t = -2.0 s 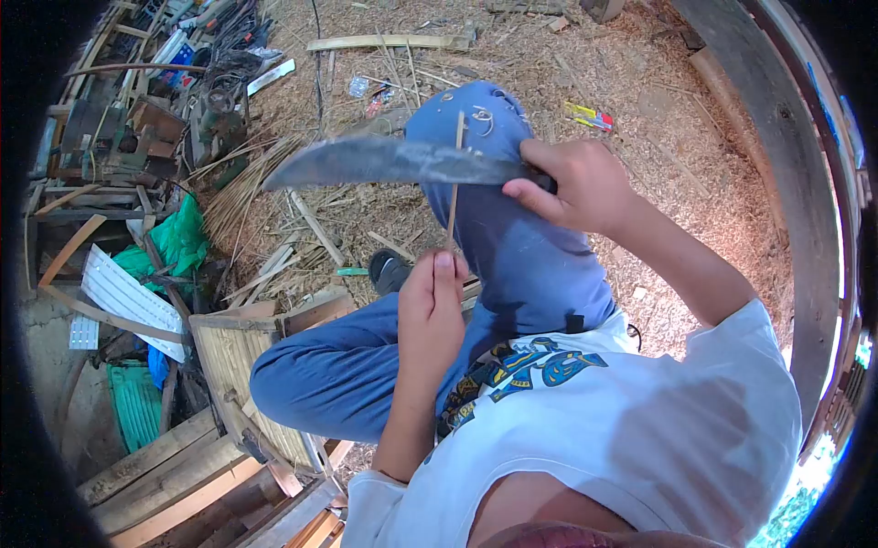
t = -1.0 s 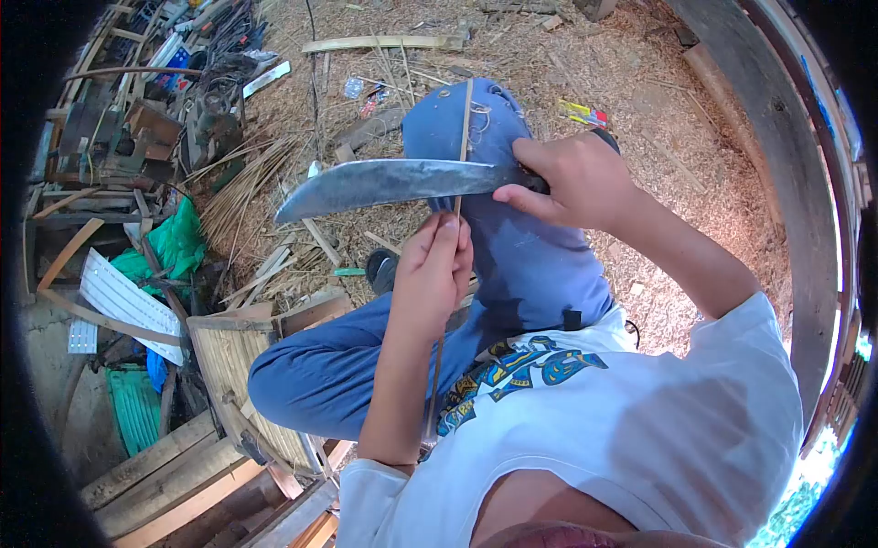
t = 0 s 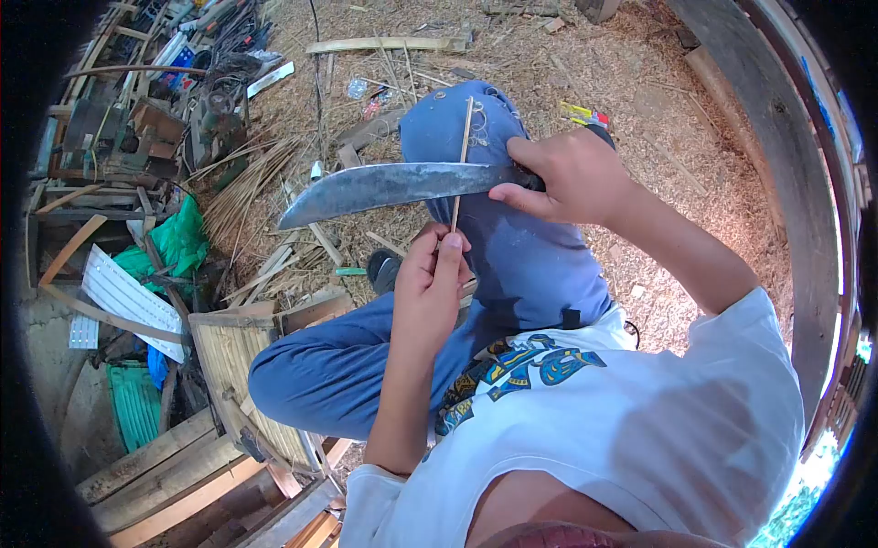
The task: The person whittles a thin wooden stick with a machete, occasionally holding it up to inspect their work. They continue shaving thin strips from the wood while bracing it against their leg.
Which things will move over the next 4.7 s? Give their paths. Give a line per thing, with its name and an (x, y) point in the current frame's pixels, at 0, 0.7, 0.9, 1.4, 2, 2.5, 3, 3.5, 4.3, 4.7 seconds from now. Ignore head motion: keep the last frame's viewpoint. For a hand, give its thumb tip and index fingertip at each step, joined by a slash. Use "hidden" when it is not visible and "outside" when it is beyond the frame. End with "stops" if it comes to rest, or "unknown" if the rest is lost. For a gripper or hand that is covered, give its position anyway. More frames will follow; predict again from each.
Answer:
machete with black handle: (446, 179) (450, 162) (467, 167) (456, 115) (458, 139) (455, 175) (452, 132) (467, 164) (464, 163) (448, 132)
thin wooden stick: (453, 233) (461, 233) (472, 218) (438, 271) (449, 276) (470, 215) (435, 295) (476, 225) (459, 247) (436, 287)
left hand: (454, 233)/(467, 251) (468, 236)/(471, 244) (476, 223)/(481, 233) (443, 279)/(446, 284) (456, 274)/(460, 285) (476, 218)/(478, 229) (441, 299)/(446, 311) (483, 232)/(486, 246) (464, 252)/(459, 257) (444, 291)/(442, 294)
right hand: (495, 197)/(537, 172) (515, 187)/(555, 167) (520, 188)/(562, 166) (524, 164)/(555, 152) (514, 172)/(557, 161) (511, 202)/(556, 176) (523, 170)/(558, 158) (520, 192)/(560, 173) (514, 194)/(555, 174) (520, 179)/(551, 170)

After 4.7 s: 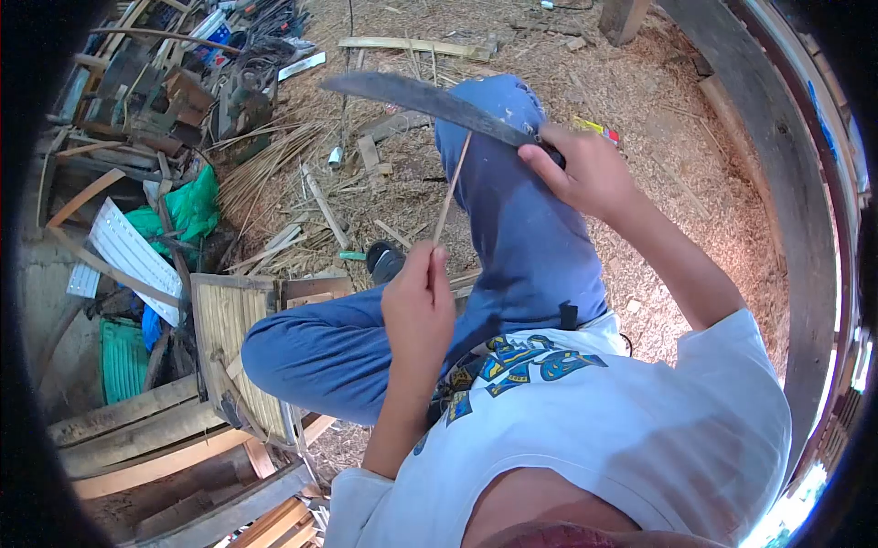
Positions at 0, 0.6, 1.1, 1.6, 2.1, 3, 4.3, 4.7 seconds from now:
machete with black handle: (460, 112) (467, 105) (323, 21) (337, 105) (348, 84) (296, 115) (298, 107) (282, 125)
thin wooden stick: (434, 249) (406, 268) (202, 148) (227, 121) (241, 94) (230, 117) (222, 144) (228, 141)
left hand: (440, 252)/(438, 258) (407, 278)/(424, 297) (185, 146)/(203, 131) (239, 130)/(246, 122) (250, 97)/(263, 89) (212, 124)/(223, 111) (203, 131)/(209, 133) (209, 128)/(217, 130)
right hand: (519, 157)/(551, 157) (520, 143)/(546, 149) (332, 70)/(390, 85) (339, 106)/(342, 134) (338, 115)/(364, 124) (306, 157)/(323, 160) (301, 144)/(317, 145) (300, 171)/(315, 169)

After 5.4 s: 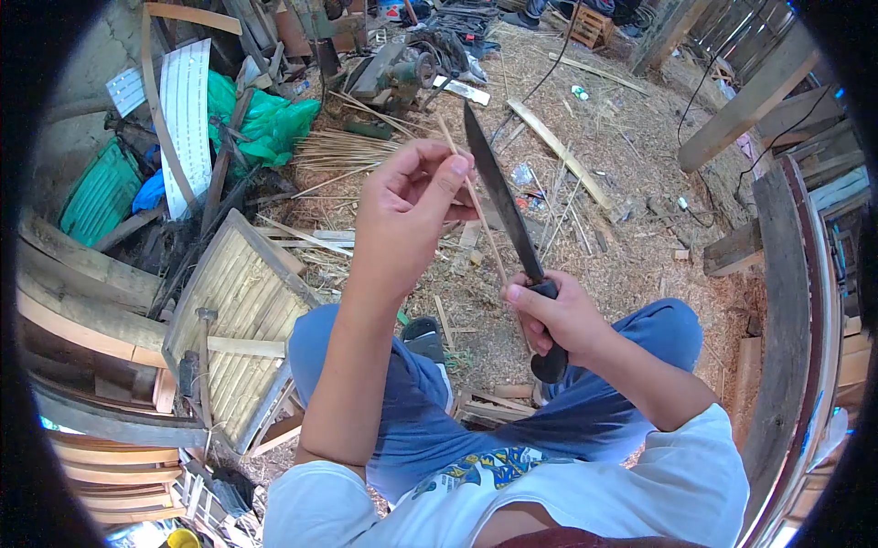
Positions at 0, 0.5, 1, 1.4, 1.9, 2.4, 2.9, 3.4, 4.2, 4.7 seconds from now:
machete with black handle: (523, 244) (603, 217) (620, 215) (657, 196) (693, 193) (717, 185) (705, 245) (614, 357) (604, 362) (605, 365)
thin wooden stick: (484, 226) (469, 176) (542, 144) (609, 195) (654, 198) (666, 206) (669, 225) (666, 304) (667, 319) (669, 330)
left hand: (456, 156)/(465, 156) (401, 140)/(395, 144) (445, 156)/(433, 159) (534, 211)/(514, 212) (552, 239)/(560, 228) (576, 272)/(571, 277) (606, 310)/(604, 332) (603, 378)/(602, 393) (595, 375)/(584, 391) (587, 389)/(573, 396)
right hand: (509, 294)/(507, 295) (573, 236)/(570, 219) (597, 216)/(580, 209) (636, 191)/(617, 186) (670, 187)/(653, 178) (688, 186)/(675, 187) (691, 275)/(683, 273) (631, 402)/(654, 388) (616, 399)/(642, 396) (618, 401)/(646, 402)

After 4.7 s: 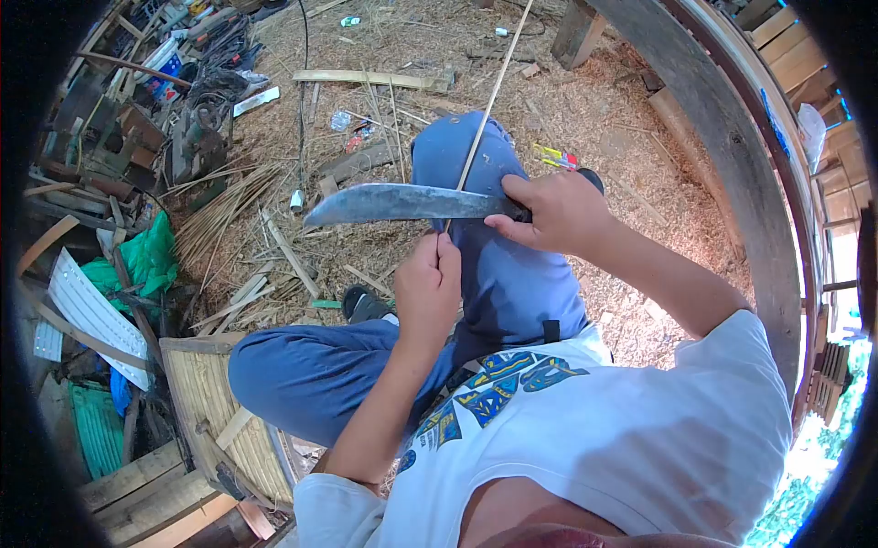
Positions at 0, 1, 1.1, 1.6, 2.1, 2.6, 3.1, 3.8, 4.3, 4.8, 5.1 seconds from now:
machete with black handle: (450, 204) (457, 218) (455, 218) (446, 203) (448, 208) (436, 171) (437, 228) (440, 221) (432, 192) (420, 178) (367, 154)
thin wooden stick: (483, 126) (478, 132) (476, 138) (455, 187) (455, 153) (433, 220) (456, 143) (457, 172) (439, 257) (321, 336) (325, 315)
left hand: (447, 238)/(448, 254) (461, 236)/(467, 246) (457, 254)/(463, 266) (433, 329)/(438, 345) (450, 237)/(470, 259) (419, 323)/(428, 352) (444, 237)/(458, 251) (447, 256)/(458, 284) (421, 356)/(430, 377) (345, 384)/(365, 393) (329, 327)/(355, 334)
right hand: (496, 225)/(531, 205) (500, 230)/(532, 203) (501, 234)/(532, 206) (493, 223)/(528, 201) (495, 227)/(529, 205) (492, 200)/(522, 185) (487, 241)/(518, 211) (483, 237)/(518, 209) (487, 217)/(512, 195) (481, 216)/(517, 216) (377, 206)/(415, 204)

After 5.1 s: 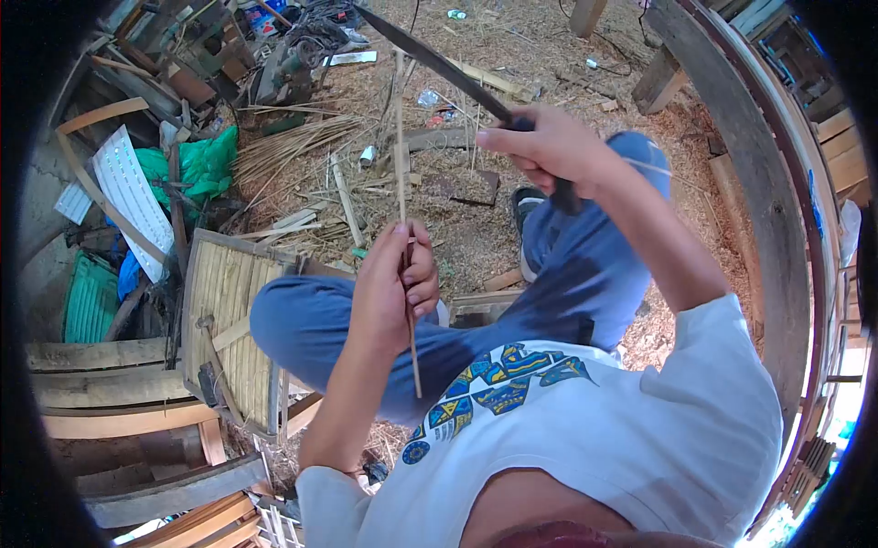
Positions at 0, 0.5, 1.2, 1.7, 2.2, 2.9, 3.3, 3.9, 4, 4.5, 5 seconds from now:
machete with black handle: (483, 99) (519, 83) (566, 98) (561, 114) (537, 117) (491, 121) (462, 124) (450, 147) (446, 148) (446, 125) hidden
thin wooden stick: (402, 212) (481, 164) (516, 62) (477, 91) (475, 108) (465, 114) (441, 100) (434, 120) (433, 122) (452, 133) (469, 131)
left hand: (400, 224)/(422, 238) (477, 168)/(493, 181) (501, 7)/outside (444, 61)/(450, 61) (464, 92)/(472, 89) (453, 97)/(452, 92) (438, 101)/(437, 99) (420, 109)/(417, 109) (415, 110)/(411, 111) (440, 125)/(438, 119) (448, 120)/(446, 119)
right hand: (480, 137)/(506, 151) (495, 92)/(493, 99) (548, 97)/(551, 105) (550, 114)/(547, 121) (533, 118)/(529, 129) (495, 131)/(488, 161) (478, 139)/(472, 167) (463, 159)/(453, 190) (460, 165)/(452, 200) (469, 143)/(464, 178) (474, 155)/(474, 192)

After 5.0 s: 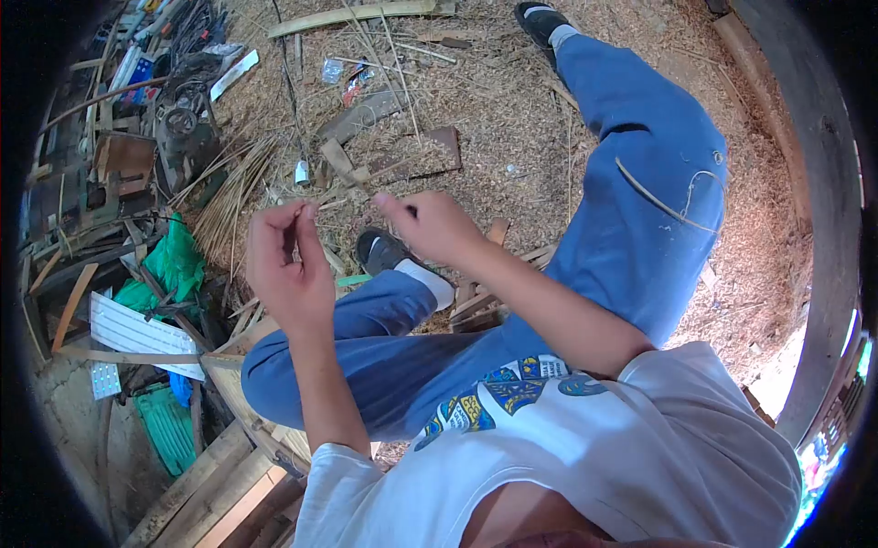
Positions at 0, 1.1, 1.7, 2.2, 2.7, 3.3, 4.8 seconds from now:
machete with black handle: hidden (367, 182) (398, 163) (400, 166) (420, 162) (401, 178) (457, 186)
thin wooden stick: (343, 200) (336, 191) (343, 180) (347, 178) (354, 169) (330, 174) (264, 206)
left hand: (305, 210)/(302, 211) (301, 205)/(293, 203) (295, 197)/(286, 195) (296, 192)/(288, 190) (300, 183)/(293, 182) (278, 186)/(272, 186) (256, 214)/(249, 225)
right hand: (378, 202)/(408, 232) (383, 209)/(412, 233) (409, 183)/(427, 208) (412, 183)/(430, 201) (430, 181)/(447, 202) (414, 190)/(433, 201) (462, 207)/(480, 206)

